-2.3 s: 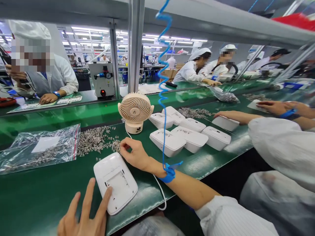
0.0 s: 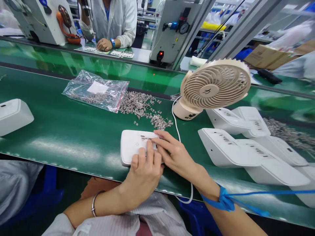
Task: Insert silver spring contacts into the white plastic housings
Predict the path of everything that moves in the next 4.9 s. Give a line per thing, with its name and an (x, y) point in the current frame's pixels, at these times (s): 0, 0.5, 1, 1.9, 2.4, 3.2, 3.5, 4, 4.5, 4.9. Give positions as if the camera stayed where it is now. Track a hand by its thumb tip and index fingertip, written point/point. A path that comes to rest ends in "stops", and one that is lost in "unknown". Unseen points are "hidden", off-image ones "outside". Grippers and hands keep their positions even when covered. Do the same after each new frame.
white plastic housing: (141, 147) (72, 115) (38, 106) stops
white plastic housing: (226, 148) (225, 156) (146, 162) (120, 155) (121, 155) (103, 152) (125, 161) (124, 156) stops
left hand: (160, 163)/(155, 150) (107, 132)/(90, 118) (146, 181)/(139, 145) (127, 169)/(114, 143) (131, 168)/(114, 143) (132, 169)/(107, 157) (146, 184)/(138, 163) (155, 179)/(140, 152) (157, 178)/(142, 151) (157, 173)/(140, 150)
right hand: (161, 144)/(152, 140) (210, 158)/(231, 151) unknown

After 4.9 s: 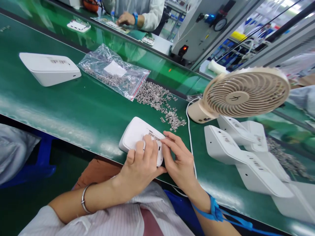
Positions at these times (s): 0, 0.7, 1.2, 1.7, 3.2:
white plastic housing: (142, 141) (143, 141) (76, 97) (65, 94) (65, 94)
white plastic housing: (224, 146) (224, 146) (227, 159) (138, 138) (130, 144)
left hand: (166, 165)/(155, 140) (162, 166)/(153, 141) (109, 117)/(91, 96) (136, 155)/(127, 141) (156, 169)/(141, 159)
right hand: (165, 144)/(158, 142) (196, 138)/(208, 127) (216, 160)/(243, 153) (173, 125)/(175, 120) (163, 115)/(158, 114)

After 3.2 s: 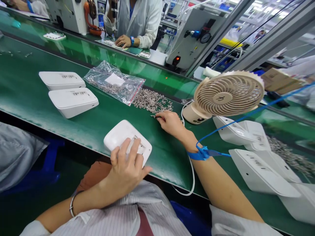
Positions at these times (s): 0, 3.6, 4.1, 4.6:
white plastic housing: (127, 143) hidden hidden (136, 122)

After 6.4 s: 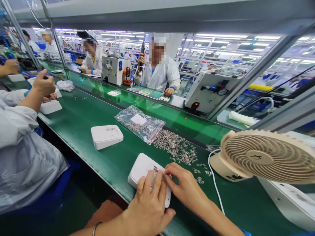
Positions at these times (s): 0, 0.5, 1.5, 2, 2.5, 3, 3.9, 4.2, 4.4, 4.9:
white plastic housing: (150, 178) (150, 178) (152, 175) (152, 172) (151, 172) (150, 173) (151, 172) (145, 172) (114, 145) (97, 126)
white plastic housing: hidden hidden (265, 218) (265, 218) (265, 218) (265, 218) (265, 218) (265, 218) (251, 203) (195, 183)
left hand: (175, 209)/(165, 180) (175, 208)/(166, 179) (175, 207)/(165, 180) (175, 204)/(163, 178) (174, 200)/(162, 175) (174, 199)/(162, 175) (173, 199)/(160, 174) (156, 193)/(154, 171) (126, 149)/(121, 140) (138, 164)/(137, 150)
right hand: (167, 172)/(166, 180) (168, 172)/(166, 181) (170, 174)/(169, 179) (168, 174)/(165, 176) (166, 172)/(162, 175) (165, 172)/(162, 176) (171, 178)/(163, 174) (175, 176)/(169, 169) (225, 189)/(243, 179) unknown

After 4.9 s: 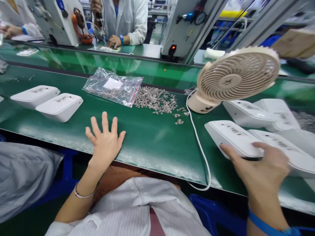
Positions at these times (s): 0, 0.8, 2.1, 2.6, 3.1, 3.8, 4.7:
white plastic housing: (177, 126) (121, 129) (120, 128) (129, 130) (139, 134) (133, 129) (131, 132)
left hand: (122, 131)/(117, 118) (128, 140)/(120, 138) (133, 142)/(121, 133) (132, 145)/(128, 133) (133, 150)/(139, 139) (150, 144)/(144, 137) (157, 144)/(150, 137)

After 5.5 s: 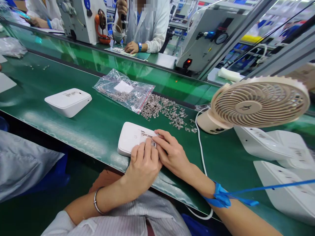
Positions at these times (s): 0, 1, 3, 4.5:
white plastic housing: (138, 140) (82, 119) stops
white plastic housing: (286, 187) hidden (263, 178) (135, 146)
left hand: (158, 156)/(153, 145) (130, 136)/(125, 121) (141, 148)/(139, 132) (158, 156)/(160, 145)
right hand: (158, 143)/(151, 141) (151, 135)/(151, 136) (236, 179)/(239, 173) (160, 148)/(161, 146)

